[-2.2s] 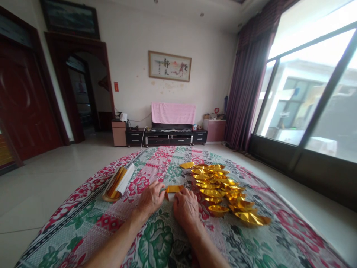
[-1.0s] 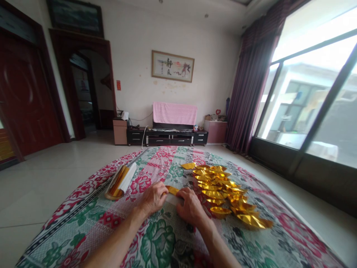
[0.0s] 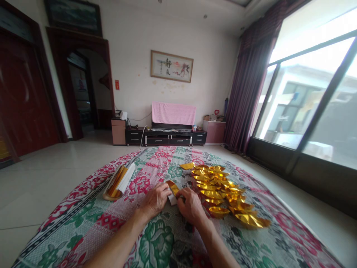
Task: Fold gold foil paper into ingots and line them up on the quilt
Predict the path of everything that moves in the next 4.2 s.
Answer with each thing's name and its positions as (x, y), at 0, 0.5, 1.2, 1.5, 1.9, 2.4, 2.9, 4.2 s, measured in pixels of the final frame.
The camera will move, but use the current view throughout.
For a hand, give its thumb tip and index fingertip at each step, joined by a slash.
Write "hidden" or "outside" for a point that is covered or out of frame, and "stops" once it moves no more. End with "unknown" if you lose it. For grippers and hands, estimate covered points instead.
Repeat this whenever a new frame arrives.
left hand: (169, 195)/(172, 197) (167, 195)/(171, 198) (171, 201)/(175, 203) (172, 200)/(175, 202) (172, 200)/(175, 203) (173, 201)/(177, 203) (173, 201)/(179, 202) (172, 203)/(177, 206)

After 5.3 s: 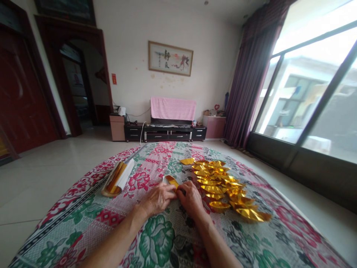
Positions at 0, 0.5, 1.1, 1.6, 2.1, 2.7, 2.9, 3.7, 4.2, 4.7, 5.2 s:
left hand: (172, 198)/(179, 200) (172, 195)/(174, 196) (171, 191)/(170, 194) (171, 192)/(171, 192) (171, 191)/(172, 193) (170, 191)/(171, 193) (170, 191)/(171, 193) (165, 191)/(171, 193) (169, 192)/(170, 193) (154, 181)/(160, 180) (159, 186)/(165, 186)

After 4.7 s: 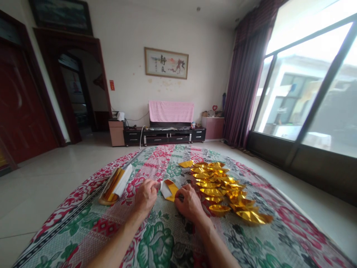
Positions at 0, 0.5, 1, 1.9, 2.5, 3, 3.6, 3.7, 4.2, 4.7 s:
left hand: (152, 187)/(158, 185) (157, 191)/(164, 191) (159, 193)/(164, 195) (161, 195)/(165, 199) (160, 194)/(166, 188) (163, 193)/(167, 197) (160, 196)/(165, 200) stops

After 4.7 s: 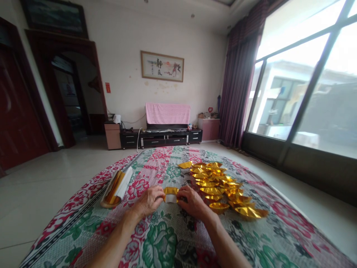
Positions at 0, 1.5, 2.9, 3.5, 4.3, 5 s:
left hand: (162, 197)/(166, 200) (163, 192)/(166, 194) (164, 190)/(166, 191) (164, 190)/(165, 194) (164, 191)/(166, 194) (163, 190)/(168, 191)
right hand: (180, 202)/(176, 200) (181, 194)/(177, 196) (181, 192)/(178, 189) (180, 191)/(178, 193) stops

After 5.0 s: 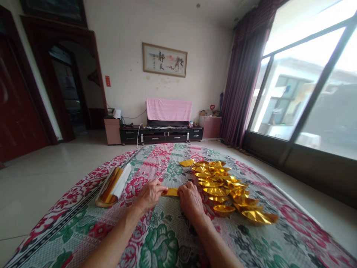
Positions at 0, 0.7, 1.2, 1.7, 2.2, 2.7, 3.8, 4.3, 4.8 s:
left hand: (164, 189)/(168, 190) (164, 189)/(167, 195) (165, 191)/(167, 196) (170, 190)/(168, 196) (166, 192)/(168, 192) (162, 191)/(166, 190) (171, 193)/(166, 192) (159, 192)/(166, 190) (162, 193)/(166, 192)

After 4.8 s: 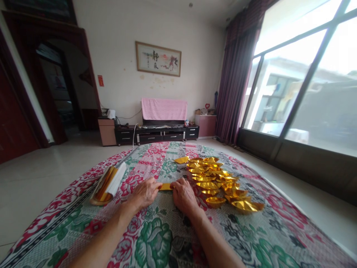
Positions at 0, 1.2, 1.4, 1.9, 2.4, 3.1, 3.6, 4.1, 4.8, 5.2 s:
gold foil paper sheet: (166, 187) (167, 178) (168, 178) (166, 181) stops
left hand: (157, 189)/(162, 189) (159, 176)/(163, 176) (162, 178)/(164, 176) (163, 184)/(165, 180) (164, 184)/(166, 180) (160, 181)/(163, 174) stops
right hand: (176, 189)/(171, 188) (177, 176)/(176, 172) (177, 174)/(176, 173) (174, 179)/(175, 174) (178, 181)/(175, 174) (177, 180)/(171, 177) stops

